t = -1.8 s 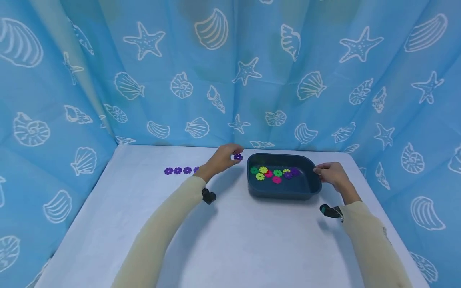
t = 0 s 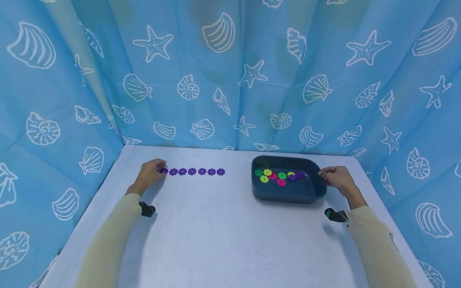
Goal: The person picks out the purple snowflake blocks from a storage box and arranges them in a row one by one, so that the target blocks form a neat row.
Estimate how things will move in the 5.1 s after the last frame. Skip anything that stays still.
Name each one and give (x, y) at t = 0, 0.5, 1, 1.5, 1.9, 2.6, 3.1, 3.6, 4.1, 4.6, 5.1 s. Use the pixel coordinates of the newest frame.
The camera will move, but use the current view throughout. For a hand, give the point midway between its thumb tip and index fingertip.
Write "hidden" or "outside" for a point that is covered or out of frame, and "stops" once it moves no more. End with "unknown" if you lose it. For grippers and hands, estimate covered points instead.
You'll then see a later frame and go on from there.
purple snowflake block: (292, 178) (292, 178) (292, 178) (292, 178) (292, 181) (293, 181) (280, 172) (230, 156) (172, 162) (154, 170) (153, 170)
left hand: (172, 168) (196, 158) (263, 161) (295, 176) (297, 182) (297, 184) (286, 170) (239, 156) (182, 160) (162, 167) (163, 168)

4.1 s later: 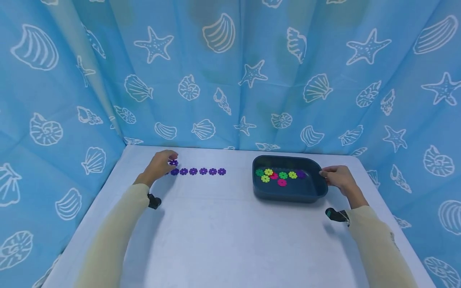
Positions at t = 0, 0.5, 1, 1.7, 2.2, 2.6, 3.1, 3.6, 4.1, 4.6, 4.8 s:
purple snowflake block: (173, 162) (155, 170) stops
left hand: (183, 161) (164, 167) (164, 168) (175, 158) (243, 155) (285, 170) (306, 179) (305, 185) stops

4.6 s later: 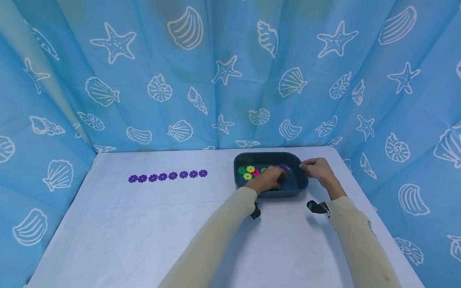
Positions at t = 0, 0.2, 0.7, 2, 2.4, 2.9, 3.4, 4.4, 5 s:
purple snowflake block: (282, 176) (280, 176) (252, 160) (123, 177) (121, 178) stops
left hand: (286, 180) (285, 178) (258, 159) (134, 173) (131, 175) (131, 174) (152, 159) (284, 172) (287, 180)

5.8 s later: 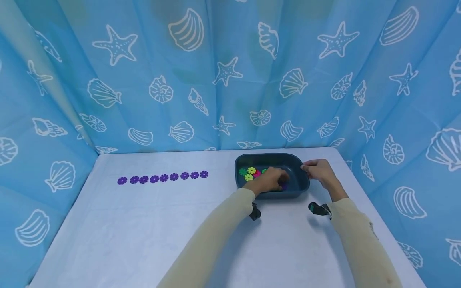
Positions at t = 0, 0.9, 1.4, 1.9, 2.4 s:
purple snowflake block: (283, 185) (206, 154) (144, 167) (117, 176) (110, 180)
left hand: (288, 181) (213, 153) (154, 165) (128, 173) (120, 177)

